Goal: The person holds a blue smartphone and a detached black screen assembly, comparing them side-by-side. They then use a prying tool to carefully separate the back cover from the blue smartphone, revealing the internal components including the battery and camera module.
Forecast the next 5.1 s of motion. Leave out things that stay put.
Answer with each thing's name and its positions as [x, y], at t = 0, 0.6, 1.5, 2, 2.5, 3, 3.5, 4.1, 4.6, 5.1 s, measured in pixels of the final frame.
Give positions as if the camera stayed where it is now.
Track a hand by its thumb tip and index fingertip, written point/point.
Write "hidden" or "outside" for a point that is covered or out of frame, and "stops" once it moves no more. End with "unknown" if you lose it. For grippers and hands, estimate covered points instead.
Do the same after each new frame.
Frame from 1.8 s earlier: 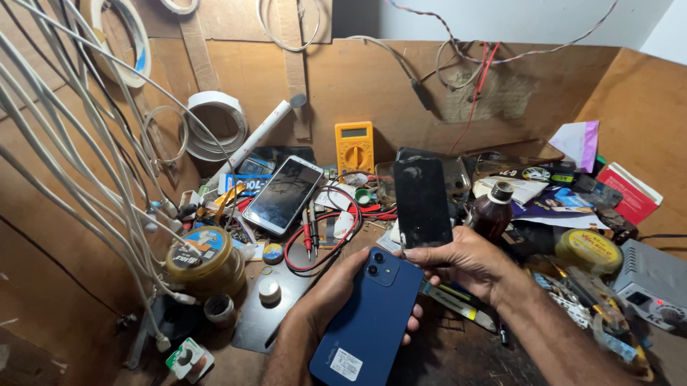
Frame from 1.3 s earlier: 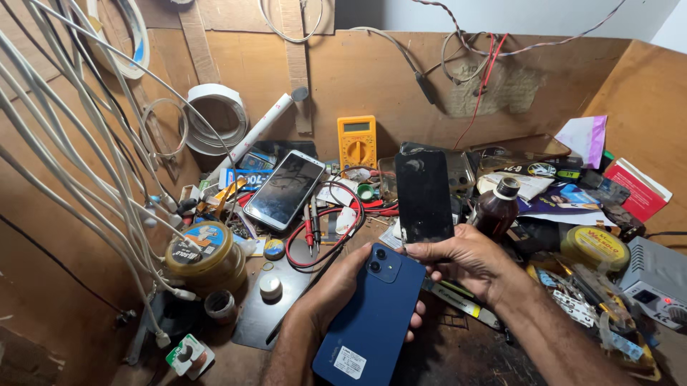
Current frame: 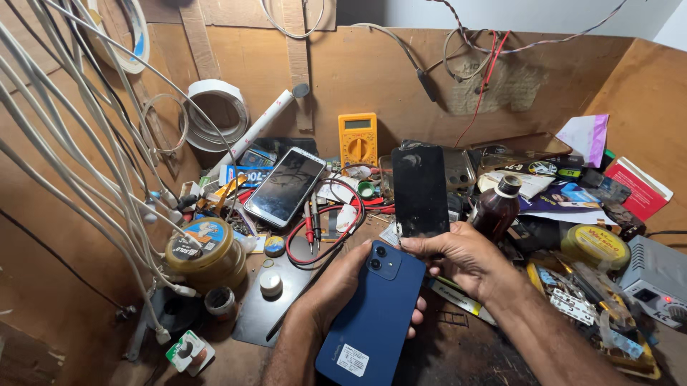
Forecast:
black screen panel: [421, 192] [418, 191] [410, 192] [402, 206] [395, 216] [398, 216] [395, 216] [388, 209] stops
brown bottle: [495, 209] [495, 209] [495, 209] [495, 209] [495, 209] [493, 209] [449, 214] [418, 228] [414, 226] [418, 217]
right hand: [407, 242]/[411, 242] [404, 241]/[412, 240] [402, 242]/[408, 236] [415, 230]/[415, 238] [475, 233]/[492, 213] [466, 222]/[499, 209] [472, 212]/[440, 185] [431, 217]/[411, 196] [425, 213]/[410, 195] [436, 211]/[415, 189]

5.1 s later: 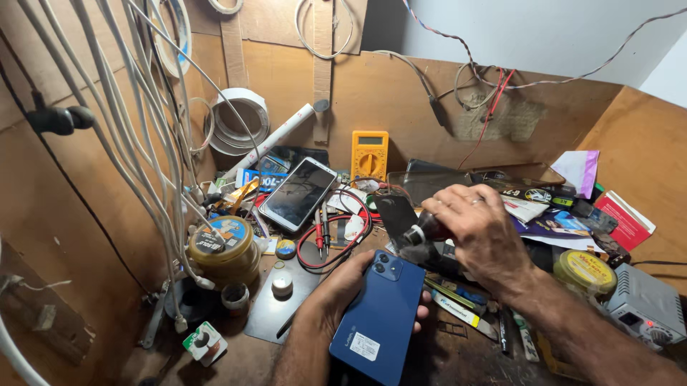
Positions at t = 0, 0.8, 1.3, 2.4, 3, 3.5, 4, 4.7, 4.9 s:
black screen panel: [398, 220] [400, 220] [397, 222] [404, 228] [403, 226] [406, 230] [411, 217] [419, 220] [421, 219]
brown bottle: [432, 228] [431, 237] [425, 235] [506, 223] [499, 229] stops
right hand: [446, 225]/[428, 203] [444, 228]/[428, 210] [433, 225]/[422, 206] [488, 233]/[507, 219] [476, 242]/[534, 215] [439, 240]/[428, 260] [437, 239]/[433, 245] [419, 253]/[421, 255] [419, 258]/[421, 260]

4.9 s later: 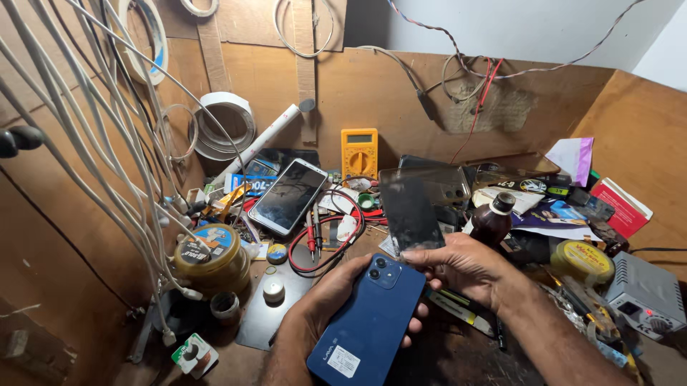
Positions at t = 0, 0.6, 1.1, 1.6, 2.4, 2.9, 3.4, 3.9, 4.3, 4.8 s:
blue smartphone: [366, 321] [368, 322] [369, 324] [372, 325] [372, 326] [387, 317] [387, 319] [368, 331] [380, 332] [382, 331]
black screen panel: [411, 217] [414, 205] [410, 203] [406, 204] [393, 202] [398, 197] [400, 208] [387, 208] [396, 212] [393, 209]
left hand: [372, 254]/[418, 292] [375, 259]/[416, 299] [375, 257]/[417, 303] [375, 257]/[418, 310] [373, 258]/[418, 297] [381, 258]/[418, 284] [387, 260]/[414, 292] [370, 254]/[406, 323] [379, 257]/[424, 310] [377, 248]/[425, 301]
right hand: [411, 257]/[413, 258] [408, 256]/[412, 258] [403, 256]/[408, 258] [401, 254]/[406, 252] [394, 255]/[401, 255] [401, 251]/[406, 249] [405, 255]/[410, 262] [403, 255]/[402, 258] [405, 245]/[408, 255] [441, 233]/[447, 243]

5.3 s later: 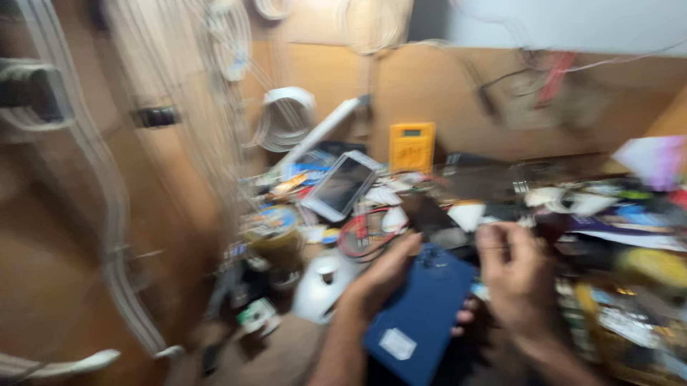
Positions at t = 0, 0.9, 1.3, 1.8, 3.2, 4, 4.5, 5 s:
blue smartphone: [421, 312] [413, 305] [414, 304] [414, 300] [417, 306] [416, 309] [416, 310] [419, 303]
black screen panel: [432, 218] [425, 207] [424, 205] [429, 208] [448, 182] [440, 181] [437, 182] [428, 181]
left hand: [419, 228]/[468, 282] [412, 220]/[452, 255] [412, 224]/[441, 244] [411, 218]/[462, 264] [429, 240]/[468, 281] [427, 238]/[466, 286] [426, 240]/[464, 285] [423, 237]/[465, 277]
right hand: [475, 222]/[478, 222] [444, 282]/[463, 200] [435, 292]/[452, 208] [525, 247]/[539, 217] [449, 237]/[451, 232] [445, 237]/[448, 238] [445, 237]/[447, 235] [453, 224]/[449, 228]

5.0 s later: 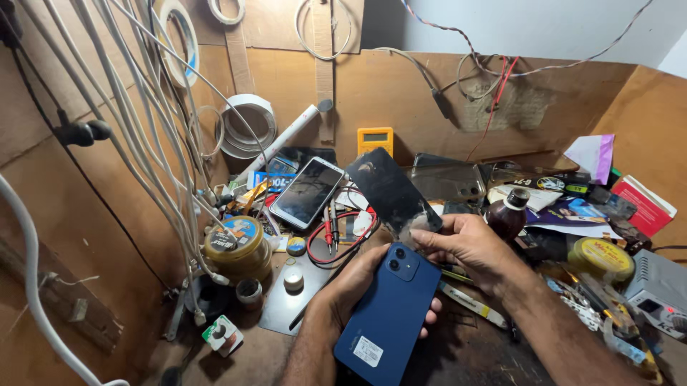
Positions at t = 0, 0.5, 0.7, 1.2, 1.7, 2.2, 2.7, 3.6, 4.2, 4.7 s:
blue smartphone: [388, 313] [390, 314] [390, 312] [402, 303] [393, 300] [379, 251] [368, 219] [347, 238] stops
black screen panel: [393, 192] [402, 195] [405, 190] [414, 178] [403, 188] [439, 182] [455, 182] [453, 212] [453, 205] [439, 202]
left hand: [390, 247]/[431, 285] [396, 248]/[438, 294] [397, 249]/[435, 295] [399, 236]/[434, 275] [394, 233]/[425, 269] [317, 211]/[369, 219] [322, 203]/[338, 190] [309, 207]/[333, 197] [315, 205]/[338, 201] [317, 202]/[342, 203]
right hand: [418, 234]/[415, 238] [418, 240]/[413, 239] [421, 243]/[411, 241] [425, 242]/[414, 238] [424, 244]/[412, 238] [431, 231]/[425, 222] [420, 222]/[424, 209] [418, 244]/[414, 245] [416, 247]/[420, 249] [414, 249]/[420, 251]

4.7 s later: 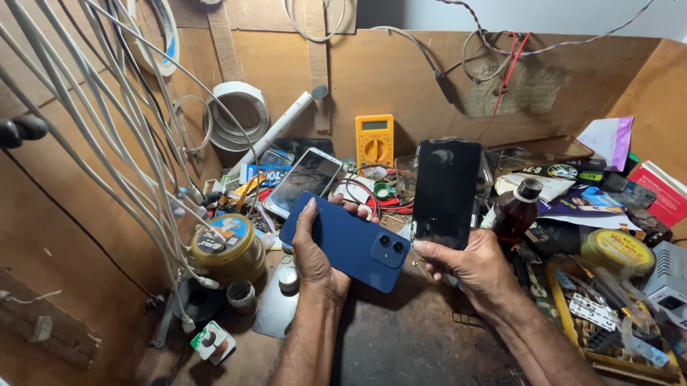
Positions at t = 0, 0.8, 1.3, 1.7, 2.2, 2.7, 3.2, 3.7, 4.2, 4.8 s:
blue smartphone: [346, 242] [348, 243] [348, 244] [345, 242] [346, 242] [346, 242] [344, 243] [343, 239] [351, 235] [372, 229]
black screen panel: [445, 196] [454, 201] [474, 200] [467, 204] [474, 203] [470, 203] [467, 202] [465, 209] [438, 229] [438, 229]
left hand: [311, 199]/[339, 198] [313, 203]/[341, 203] [301, 203]/[338, 204] [297, 206]/[331, 203] [299, 207]/[334, 203] [297, 208]/[332, 204] [296, 208]/[331, 204] [291, 207]/[328, 201] [288, 202]/[333, 195] [278, 207]/[349, 177]
right hand: [419, 247]/[425, 249] [424, 244]/[421, 248] [431, 236]/[429, 237] [426, 240]/[426, 241] [424, 238]/[422, 245] [422, 236]/[421, 245] [419, 240]/[420, 249] [419, 246]/[419, 248] [444, 236]/[487, 218] [442, 243]/[419, 236]

